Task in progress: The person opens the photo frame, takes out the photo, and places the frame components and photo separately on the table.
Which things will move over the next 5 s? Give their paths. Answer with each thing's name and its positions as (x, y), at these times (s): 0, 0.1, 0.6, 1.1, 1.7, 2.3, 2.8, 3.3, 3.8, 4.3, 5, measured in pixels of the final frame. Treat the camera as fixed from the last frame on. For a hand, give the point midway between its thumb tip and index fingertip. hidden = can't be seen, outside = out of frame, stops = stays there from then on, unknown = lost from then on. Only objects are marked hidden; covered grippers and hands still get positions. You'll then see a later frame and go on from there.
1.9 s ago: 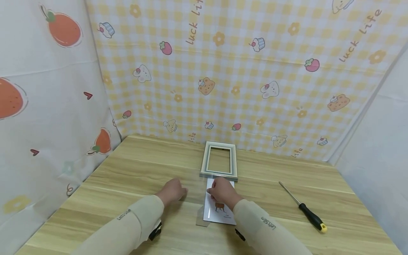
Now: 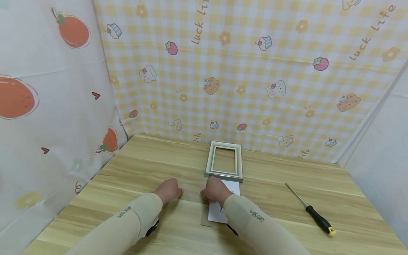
left hand: (176, 194) (176, 194) (178, 196) (178, 197) (179, 196) (180, 193) (195, 193) (205, 198) (208, 201) (210, 205) (211, 205)
right hand: (203, 198) (203, 199) (202, 200) (203, 198) (203, 196) (205, 194) (225, 191) (245, 196) (247, 203) (241, 210) (239, 210)

